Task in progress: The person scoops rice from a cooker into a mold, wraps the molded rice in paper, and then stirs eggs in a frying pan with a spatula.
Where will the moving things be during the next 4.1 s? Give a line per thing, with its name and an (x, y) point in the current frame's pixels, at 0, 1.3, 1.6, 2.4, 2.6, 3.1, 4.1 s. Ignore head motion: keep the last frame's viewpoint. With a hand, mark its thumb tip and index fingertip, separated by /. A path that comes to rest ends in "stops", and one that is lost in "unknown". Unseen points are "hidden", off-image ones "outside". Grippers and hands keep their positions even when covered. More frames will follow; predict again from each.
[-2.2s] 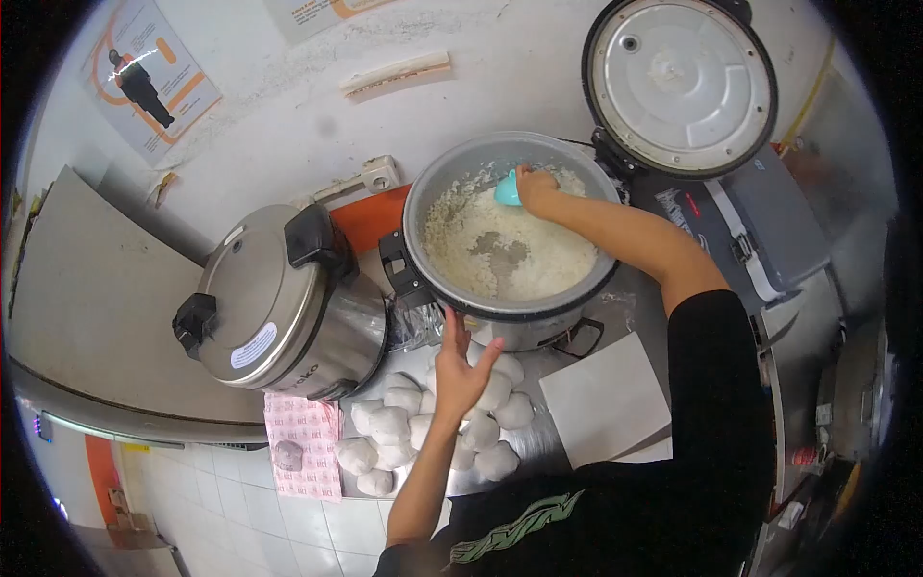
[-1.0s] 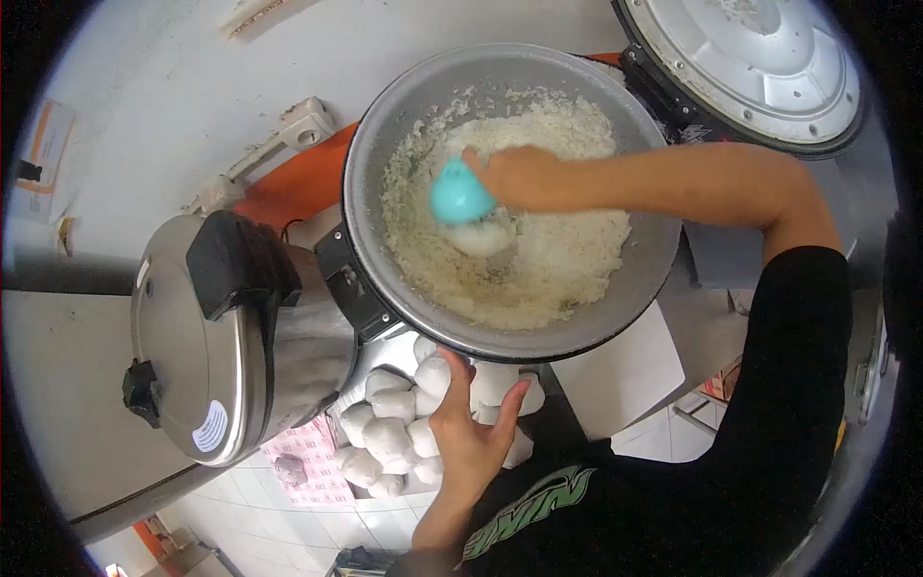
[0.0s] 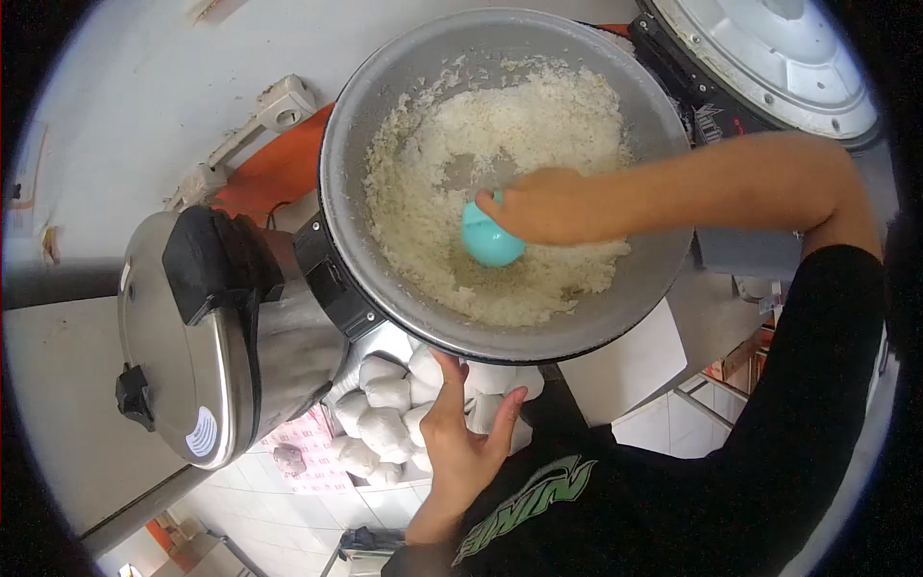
teal rice scoop mold: (492, 232) (576, 243) (682, 343) (622, 345) (638, 351) (692, 286) (692, 286)
white paper wrap with rice portion: (625, 364) (625, 364) (625, 364) (625, 364) (625, 364) (625, 364) (624, 387)
left hand: (510, 393)/(441, 344) (531, 405)/(450, 362) (595, 404)/(582, 372) (603, 413)/(586, 369) (605, 419)/(589, 382) (606, 419)/(602, 411) (588, 439)/(595, 430)
right hand: (534, 220)/(503, 200) (672, 266)/(643, 271) (704, 413)/(692, 398) (617, 378)/(649, 355) (640, 394)/(669, 366) (650, 390)/(649, 364) (675, 406)/(673, 400)

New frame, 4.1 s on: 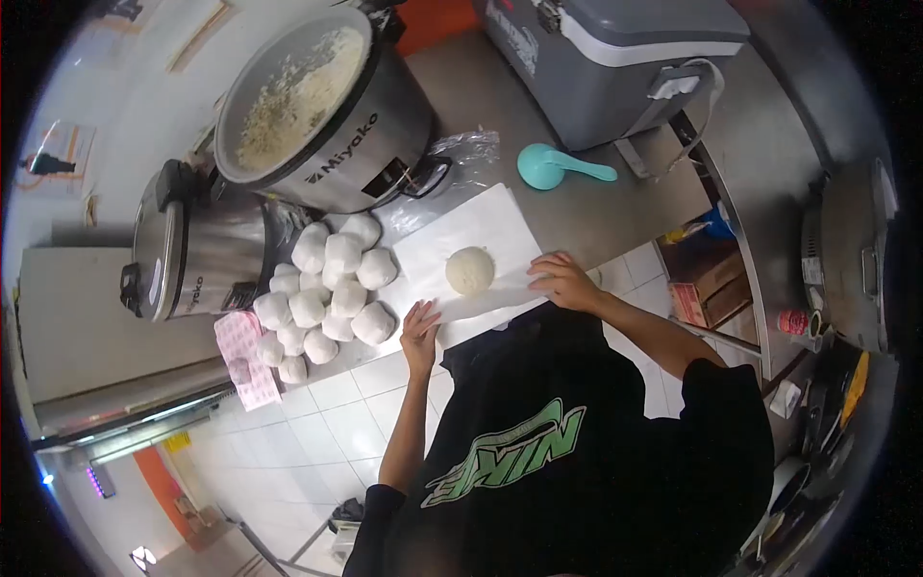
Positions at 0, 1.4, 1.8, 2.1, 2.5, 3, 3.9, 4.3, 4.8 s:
left hand: (435, 325)/(439, 314) (500, 311)/(475, 280) (411, 255)/(406, 230) (411, 247)/(402, 226) (400, 294)/(388, 283) (498, 306)/(471, 278) (445, 291)/(446, 270) (439, 287)/(445, 270) (450, 273)/(447, 263)
right hand: (544, 295)/(535, 285) (477, 235)/(465, 218) (480, 222)/(460, 204) (480, 224)/(459, 208) (494, 242)/(465, 226) (475, 276)/(456, 267) (510, 283)/(506, 268) (507, 265)/(505, 254) (497, 263)/(498, 250)

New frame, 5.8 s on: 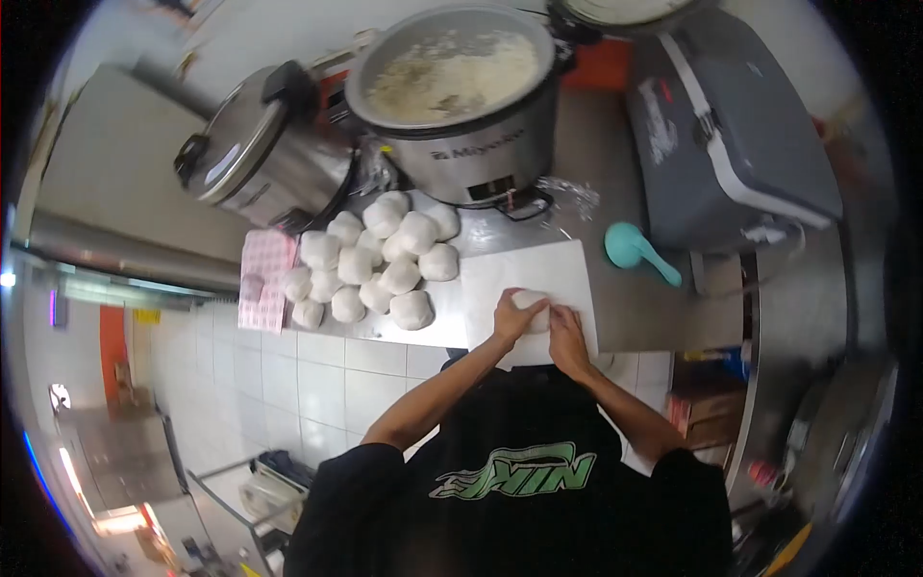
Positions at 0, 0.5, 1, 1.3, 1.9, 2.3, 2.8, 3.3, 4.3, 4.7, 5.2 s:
teal rice scoop mold: (627, 245) (627, 245) (627, 245) (627, 245) (627, 245) (627, 245) (627, 245) (627, 245) (471, 57) (454, 71) (442, 127)
white paper wrap with rice portion: (531, 309) (442, 288) (377, 246) (349, 267) (336, 353) (307, 339) (278, 264) (355, 205) stops
white paper wrap with rice portion: (438, 263) (438, 263) (438, 263) (404, 277) (399, 269) (364, 204) (370, 207) (392, 202) hidden hidden hidden
left hand: (544, 301)/(521, 291) (427, 270)/(439, 265) (370, 228)/(362, 238) (330, 257)/(341, 259) (314, 352)/(328, 348) (285, 337)/(299, 334) (262, 259)/(276, 256) (361, 187)/(362, 188) (479, 235)/(469, 204) (409, 144)/(349, 115) (410, 148)/(353, 118)
right hand: (553, 325)/(549, 308) (492, 303)/(490, 267) (481, 300)/(476, 272) (411, 286)/(388, 272) (380, 269)/(360, 260) (345, 212)/(348, 187) (359, 205)/(361, 186) (488, 275)/(486, 256) (491, 54)/(487, 28) (468, 62)/(467, 51) (461, 115)/(455, 116)

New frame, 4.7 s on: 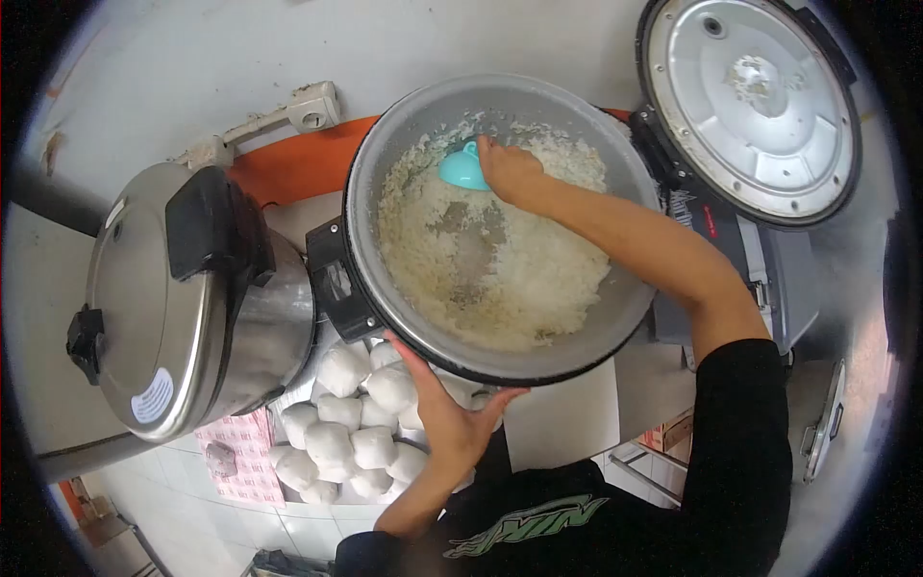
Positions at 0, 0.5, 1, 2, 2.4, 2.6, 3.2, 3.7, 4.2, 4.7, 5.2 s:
teal rice scoop mold: (466, 169) (454, 257) (476, 251) (518, 322) (630, 336) (629, 410) (573, 412) (644, 379) stops
white paper wrap with rice portion: (562, 418) (562, 418) (562, 418) (562, 418) (562, 418) (562, 418) (562, 418) (562, 418) (564, 411) (565, 437) (564, 429)
left hand: (522, 390)/(395, 339) (517, 388)/(398, 337) (522, 393)/(399, 336) (522, 387)/(397, 339) (525, 404)/(446, 383) (554, 454)/(549, 411) (552, 462)/(539, 412) (541, 470)/(541, 462) (544, 454)/(540, 443) (526, 489)/(534, 479) (537, 469)/(524, 461)
right hand: (499, 166)/(493, 145) (498, 255)/(476, 245) (508, 246)/(492, 215) (571, 319)/(553, 294) (677, 361)/(656, 359) (640, 440)/(628, 428) (565, 440)/(586, 407) (637, 395)/(660, 370) (616, 441)/(616, 430) (625, 462)/(618, 459) (622, 421)/(613, 419)

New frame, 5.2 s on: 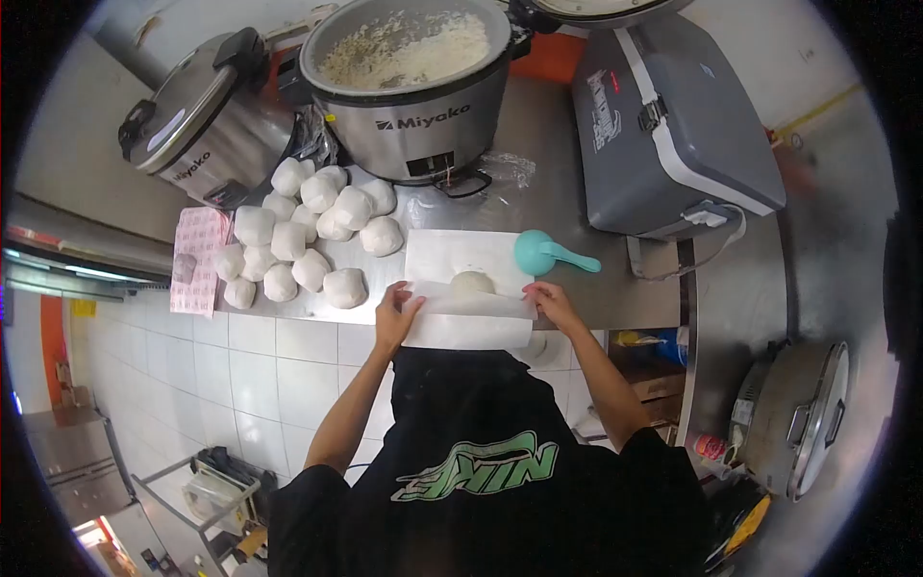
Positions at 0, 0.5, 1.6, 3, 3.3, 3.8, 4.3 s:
left hand: (416, 296)/(406, 285) (423, 304)/(406, 290) (480, 334)/(470, 295) (442, 294)/(452, 285) (461, 275)/(470, 262) (450, 294)/(452, 287) (492, 294)/(483, 281)
right hand: (532, 292)/(525, 290) (490, 291)/(488, 277) (490, 278)/(486, 266) (509, 312)/(507, 302) (503, 293)/(501, 282) (502, 314)/(504, 306) (501, 321)/(503, 310)

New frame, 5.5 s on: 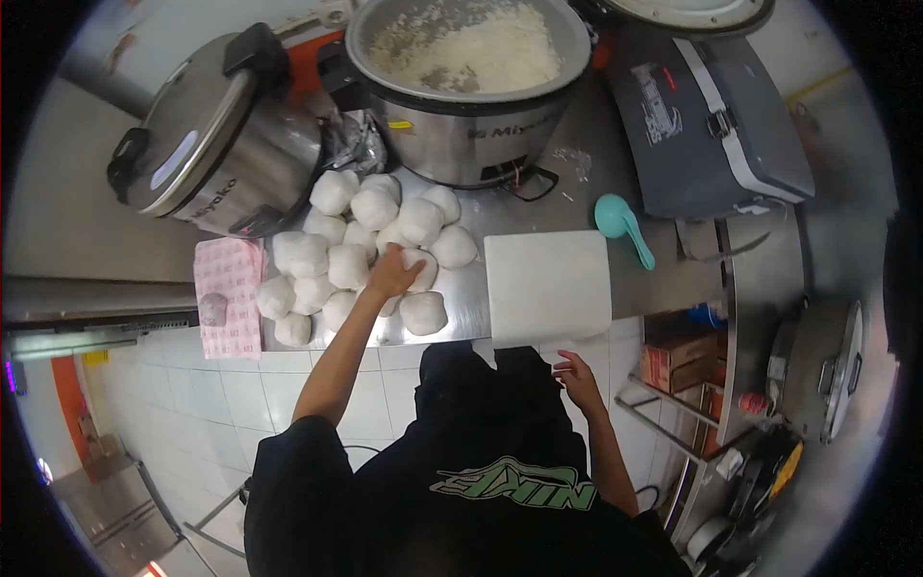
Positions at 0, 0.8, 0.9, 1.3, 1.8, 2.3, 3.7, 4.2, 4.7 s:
gray spatula: hidden (788, 477) (788, 477) (788, 477) (798, 471) (801, 495) (805, 491) (802, 475) (805, 467)
left hand: (422, 264)/(397, 249) (624, 360)/(626, 340) (640, 388)/(652, 374) (692, 411)/(695, 405) (762, 437)/(761, 436) (783, 468)/(776, 469) stops
right hand: (564, 373)/(559, 354) (576, 487)/(578, 483) (599, 493)/(603, 489) (752, 493)/(759, 496) (785, 479)/(789, 479) (791, 511)/(793, 505) (795, 510)/(796, 503) (788, 487)/(795, 480) (792, 482)/(795, 477)

